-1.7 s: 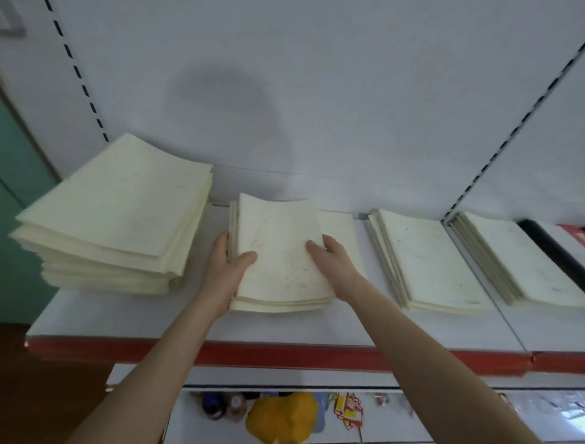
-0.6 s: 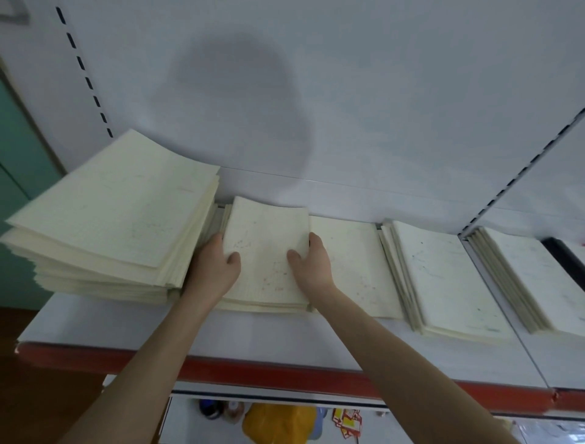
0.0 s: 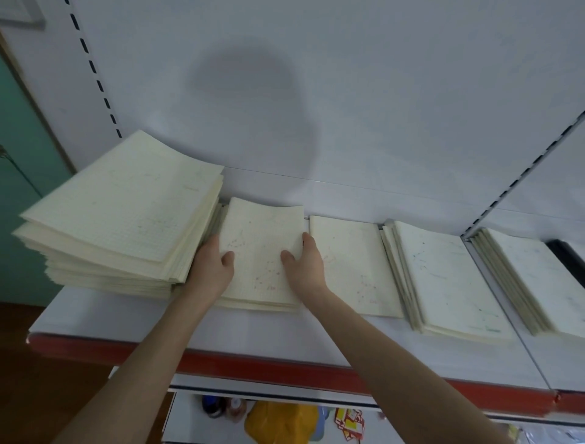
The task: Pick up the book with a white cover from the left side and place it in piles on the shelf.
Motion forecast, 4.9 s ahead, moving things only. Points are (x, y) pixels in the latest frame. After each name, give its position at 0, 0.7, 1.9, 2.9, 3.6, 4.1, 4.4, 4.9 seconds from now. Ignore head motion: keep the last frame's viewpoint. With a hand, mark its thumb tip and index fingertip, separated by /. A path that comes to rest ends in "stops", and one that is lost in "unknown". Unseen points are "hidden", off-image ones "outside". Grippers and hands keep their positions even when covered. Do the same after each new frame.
bundle of cream grid notebooks: (128, 197) (128, 197) (133, 197) (14, 265) outside outside outside outside
left hand: (227, 251)/(223, 245) (231, 248)/(222, 234) outside outside outside outside outside outside
right hand: (287, 249)/(303, 231) (312, 240)/(312, 230) (93, 251)/(107, 237) outside/(30, 273) outside (63, 252)/(99, 222) (63, 210)/(79, 228) outside

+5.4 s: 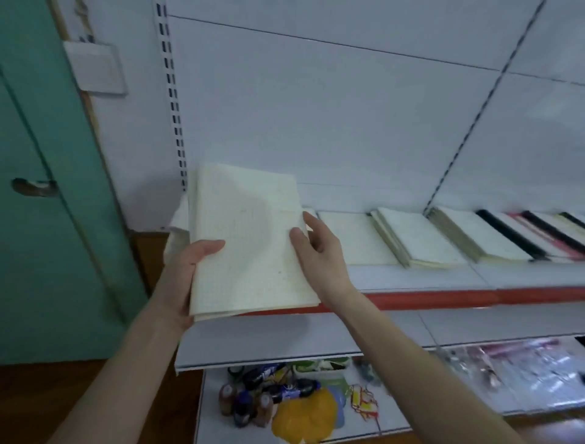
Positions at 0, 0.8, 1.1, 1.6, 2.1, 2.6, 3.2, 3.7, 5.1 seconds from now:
thin cream notebook with red dots: (355, 238) (355, 238) (355, 238) (355, 238) (355, 238) (355, 238) (355, 238) (367, 236) (298, 230)
bundle of cream grid notebooks: (249, 240) (427, 232) (421, 233) (401, 225) (353, 196) (373, 198) (416, 214) (433, 231) (401, 227)
left hand: (227, 244)/(236, 236) (414, 229)/(396, 216) (404, 232)/(394, 220) (384, 224)/(369, 219) (334, 195)/(324, 189) (353, 200)/(344, 191) (399, 213)/(391, 202) (367, 248)/(347, 244) (279, 235)/(264, 226)
right hand: (291, 228)/(298, 212) (452, 220)/(449, 210) (441, 223)/(439, 211) (422, 215)/(417, 207) (381, 190)/(370, 186) (400, 191)/(397, 185) (437, 213)/(437, 199) (458, 230)/(454, 213) (424, 225)/(420, 211)

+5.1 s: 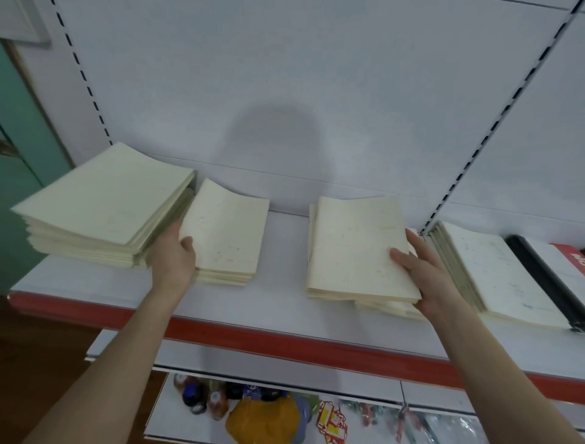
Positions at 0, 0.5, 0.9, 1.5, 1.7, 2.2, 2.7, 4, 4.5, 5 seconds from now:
bundle of cream grid notebooks: (358, 247) (324, 238) (304, 249) (309, 250) (307, 250) (302, 249) stops
cream notebooks with orange dots: (110, 194) (110, 194) (110, 194) (110, 194) (110, 194) (110, 194) (110, 194) (110, 194) (131, 186) (23, 238)
left hand: (184, 234)/(174, 220) (267, 227)/(266, 226) (273, 251)/(272, 254) (278, 251)/(279, 239) (278, 250)/(275, 232) (273, 253)/(269, 236) (273, 254)/(270, 242) (192, 256)/(190, 247) outside outside
right hand: (388, 250)/(393, 228) (355, 241)/(362, 219) (331, 246)/(334, 233) (335, 250)/(341, 241) (334, 250)/(342, 237) (328, 251)/(342, 233) (327, 253)/(336, 241) (257, 181)/(266, 163) (62, 230)/(91, 204) outside

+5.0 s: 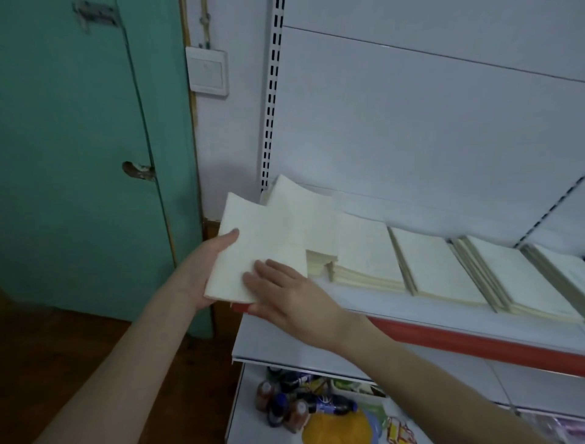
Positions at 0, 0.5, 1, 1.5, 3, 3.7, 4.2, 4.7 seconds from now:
cream notebooks with orange dots: (259, 249) (206, 265) (227, 267) (196, 284) (175, 282) (424, 307) (528, 303) (520, 261)
cream notebooks with blue constellations: hidden hidden (308, 220) (300, 211) (228, 272) (536, 322) outside outside
left hand: (241, 231)/(258, 243) (186, 264)/(186, 254) (187, 247)/(218, 256) (173, 281)/(185, 276) (184, 271)/(202, 264) (490, 328)/(466, 302) (580, 301)/(554, 294) (549, 253)/(548, 255)
right hand: (248, 306)/(250, 286) (285, 240)/(286, 226) (240, 324)/(227, 303) (281, 238)/(290, 240) (220, 325)/(214, 288) (549, 313)/(539, 320) outside outside

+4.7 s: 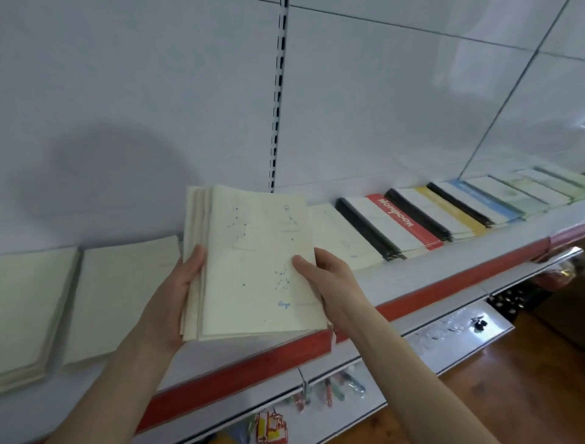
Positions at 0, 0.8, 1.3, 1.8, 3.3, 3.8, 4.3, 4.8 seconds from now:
cream notebooks with orange dots: (196, 261) (208, 244) (228, 237) (235, 245) (136, 288) stops
cream notebooks with blue constellations: (262, 262) (331, 223) (341, 227) (337, 231) (254, 242) stops
left hand: (202, 246)/(227, 239) (174, 235)/(182, 232) (190, 230)/(206, 229) (200, 236)/(213, 232) (87, 299)/(80, 278) (93, 294)/(89, 277) outside unknown
right hand: (294, 258)/(291, 255) (343, 219)/(341, 219) (354, 222)/(350, 221) (352, 226)/(350, 216) (176, 263)/(175, 267) (155, 255)/(164, 244) outside outside

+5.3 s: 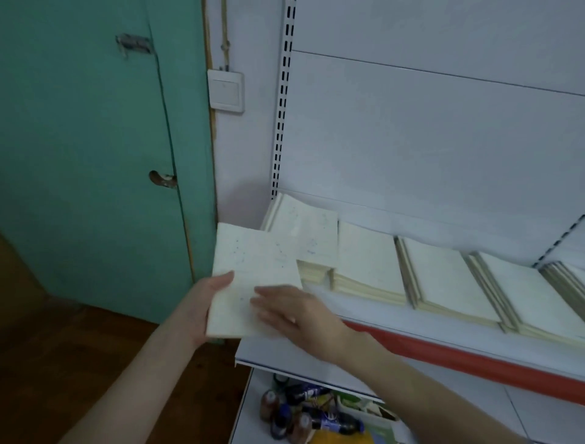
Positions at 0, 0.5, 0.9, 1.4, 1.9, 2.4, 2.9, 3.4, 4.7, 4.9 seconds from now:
cream notebooks with blue constellations: (254, 276) (196, 282) (229, 276) (202, 287) (180, 288) (140, 304) (144, 305) (165, 301) (471, 270) (453, 254)
cream notebooks with green constellations: hidden hidden (299, 229) (297, 227) (230, 273) (198, 294) (201, 298) (228, 306) (577, 296) (548, 290)
left hand: (239, 272)/(253, 280) (170, 271)/(187, 272) (194, 260)/(225, 271) (178, 282)/(192, 280) (192, 262)/(220, 268) (171, 300)/(175, 282) (163, 296)/(179, 287) (194, 316)/(203, 296) (476, 259)/(473, 248) (457, 242)/(452, 235)
right hand: (256, 308)/(252, 297) (286, 248)/(286, 249) (226, 331)/(217, 316) (279, 251)/(282, 243) (222, 319)/(215, 292) (285, 251)/(285, 259) (239, 289)/(232, 276) (241, 339)/(244, 323) outside (579, 284)/(575, 286)

